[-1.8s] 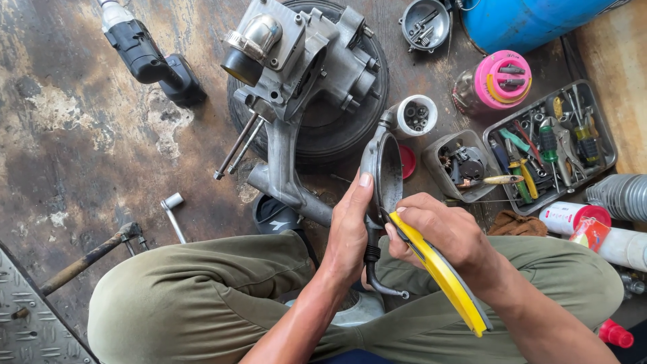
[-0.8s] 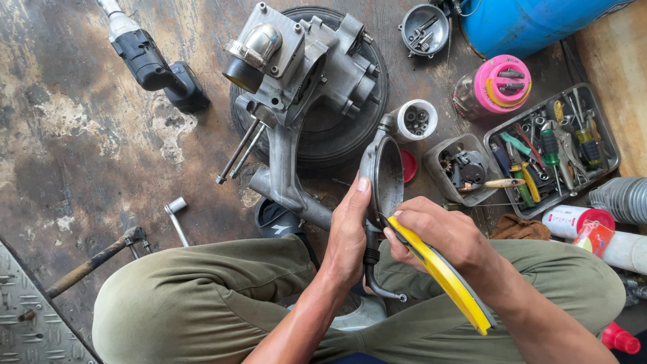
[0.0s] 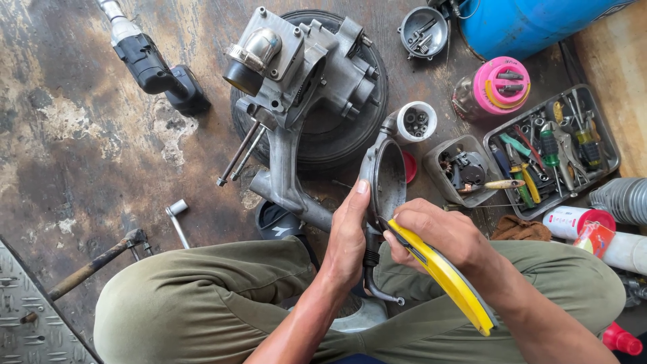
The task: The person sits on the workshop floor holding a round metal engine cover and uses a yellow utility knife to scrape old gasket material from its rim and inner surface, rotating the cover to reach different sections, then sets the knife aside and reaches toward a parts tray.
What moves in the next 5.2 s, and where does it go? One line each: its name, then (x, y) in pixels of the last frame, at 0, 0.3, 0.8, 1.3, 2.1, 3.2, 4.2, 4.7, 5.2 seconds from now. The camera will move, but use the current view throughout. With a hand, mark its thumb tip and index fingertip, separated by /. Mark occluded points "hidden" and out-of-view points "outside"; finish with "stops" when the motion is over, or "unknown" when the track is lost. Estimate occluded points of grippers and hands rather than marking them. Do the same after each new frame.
round metal engine cover: (386, 186) (387, 187) (379, 182) (381, 184) (382, 185) (391, 184) (407, 205) (403, 212) (407, 219)
yellow utility knife: (444, 275) (443, 275) (435, 272) (438, 275) (439, 277) (445, 260) (539, 213) (532, 243) (558, 235)
left hand: (368, 186)/(376, 163) (368, 186)/(379, 165) (363, 184)/(367, 155) (363, 186)/(368, 158) (365, 186)/(372, 159) (375, 194)/(381, 156) (376, 209)/(400, 180) (355, 200)/(396, 185) (341, 199)/(394, 190)
right hand: (388, 235)/(391, 219) (389, 236)/(390, 220) (387, 236)/(384, 218) (385, 236)/(384, 218) (384, 238)/(386, 222) (388, 219)/(394, 198) (464, 172)/(489, 162) (455, 204)/(483, 183) (481, 187)/(515, 172)

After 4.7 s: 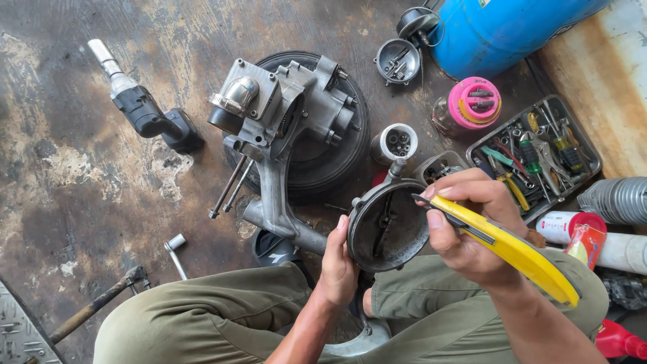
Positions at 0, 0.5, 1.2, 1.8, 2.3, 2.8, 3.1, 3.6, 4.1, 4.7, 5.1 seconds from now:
round metal engine cover: (390, 225) (394, 231) (394, 234) (396, 241) stops
yellow utility knife: (503, 246) (527, 236) (486, 253) (450, 252) (444, 249) stops
left hand: (343, 218)/(382, 200) (329, 218)/(381, 205) (339, 217)/(392, 207) (343, 215)/(398, 204) (342, 215)/(399, 207) (342, 213)/(395, 205) stops
right hand: (432, 214)/(452, 193) (455, 196)/(481, 180) (416, 226)/(442, 211) (403, 232)/(415, 222) (397, 232)/(406, 219) stops

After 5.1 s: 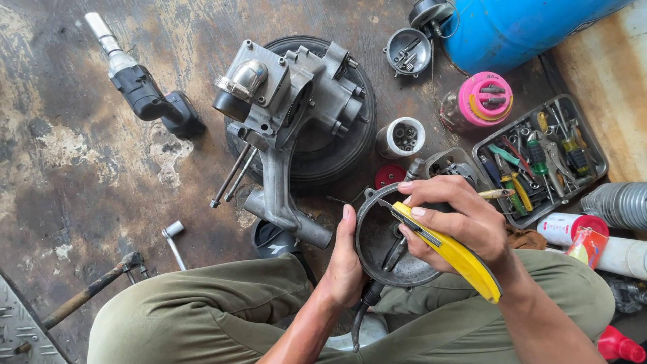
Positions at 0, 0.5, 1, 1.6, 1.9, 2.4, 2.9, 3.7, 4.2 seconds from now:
yellow utility knife: (450, 249) (451, 249) (442, 256) (416, 267) (415, 270) (412, 274) (532, 230) (500, 226) (494, 237)
left hand: (347, 208)/(399, 200) (347, 208)/(400, 200) (348, 210)/(401, 201) (345, 209)/(395, 202) (346, 210)/(399, 205) (345, 210)/(398, 212) (330, 204)/(385, 194) (333, 202)/(392, 195) (331, 202)/(385, 195)
right hand: (402, 232)/(413, 217) (404, 231)/(416, 217) (401, 233)/(405, 222) (390, 243)/(388, 237) (397, 245)/(390, 241) (393, 251)/(387, 245) (487, 193)/(531, 181) (449, 201)/(481, 183) (444, 210)/(477, 192)

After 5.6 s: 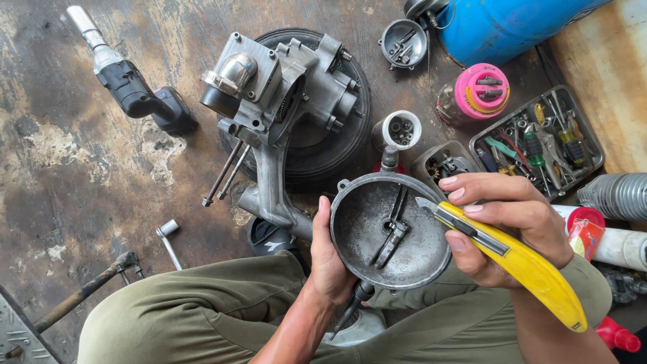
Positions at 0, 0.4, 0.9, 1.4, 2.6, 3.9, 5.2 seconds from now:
round metal engine cover: (391, 231) (389, 238) (384, 240) (390, 226) (396, 228) (400, 226) (370, 226)
yellow utility knife: (514, 257) (525, 264) (525, 268) (487, 239) (459, 207) (547, 181) (580, 201)
left hand: (319, 202)/(376, 192) (322, 201)/(376, 193) (324, 203)/(379, 199) (323, 206)/(374, 196) (333, 205)/(381, 198) (333, 204)/(381, 193) (308, 207)/(346, 199)
right hand: (451, 230)/(480, 212) (459, 246)/(485, 221) (454, 254)/(479, 223) (430, 238)/(440, 218) (423, 218)/(437, 207) (483, 191)/(496, 197) (506, 211)/(521, 184)

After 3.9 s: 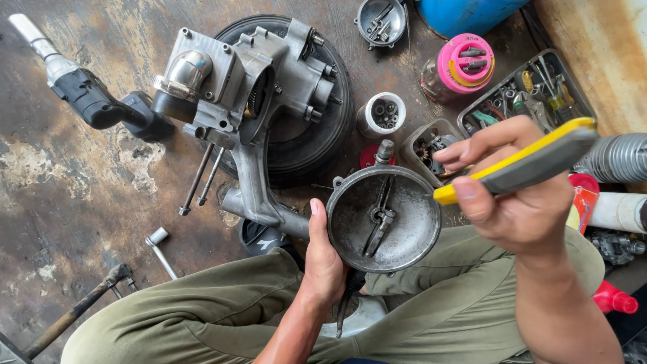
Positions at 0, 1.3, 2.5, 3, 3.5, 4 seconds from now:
round metal engine cover: (384, 219) (356, 222) (349, 215) stops
yellow utility knife: (521, 164) (556, 181) (517, 236) (508, 237) (507, 236) (512, 234)
left hand: (314, 203)/(365, 188) (292, 208)/(329, 196) (286, 209)/(324, 192) stops
right hand: (457, 179)/(472, 184) (483, 198)/(494, 169) (452, 216)/(458, 199) (441, 215)/(452, 204) (441, 214)/(453, 201) (441, 214)/(450, 198)

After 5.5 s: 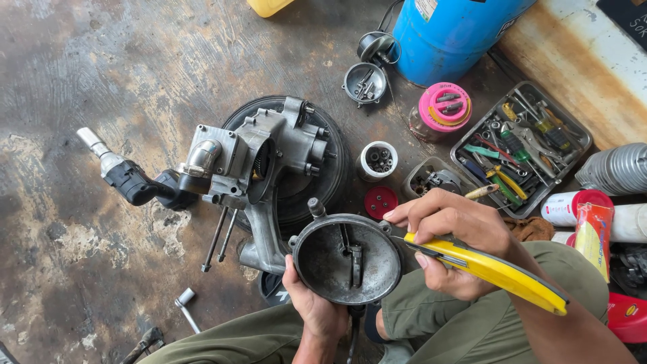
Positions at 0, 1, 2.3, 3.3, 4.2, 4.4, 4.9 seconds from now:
round metal engine cover: (348, 259) (355, 260) (361, 259) (367, 260) (351, 266) (350, 264) (347, 259)
yellow utility knife: (487, 268) (484, 252) (480, 243) (540, 214) (503, 261) (491, 263) (495, 266)
left hand: (288, 259)/(322, 238) (291, 260)/(330, 238) (296, 262)/(336, 242) (301, 257)/(344, 236) (293, 251)/(330, 231) stops
right hand: (426, 255)/(420, 243) (417, 246)/(420, 227) (412, 238)/(416, 218) (470, 219)/(470, 192) (432, 265)/(424, 244) (423, 261)/(415, 241) (425, 262)/(416, 248)

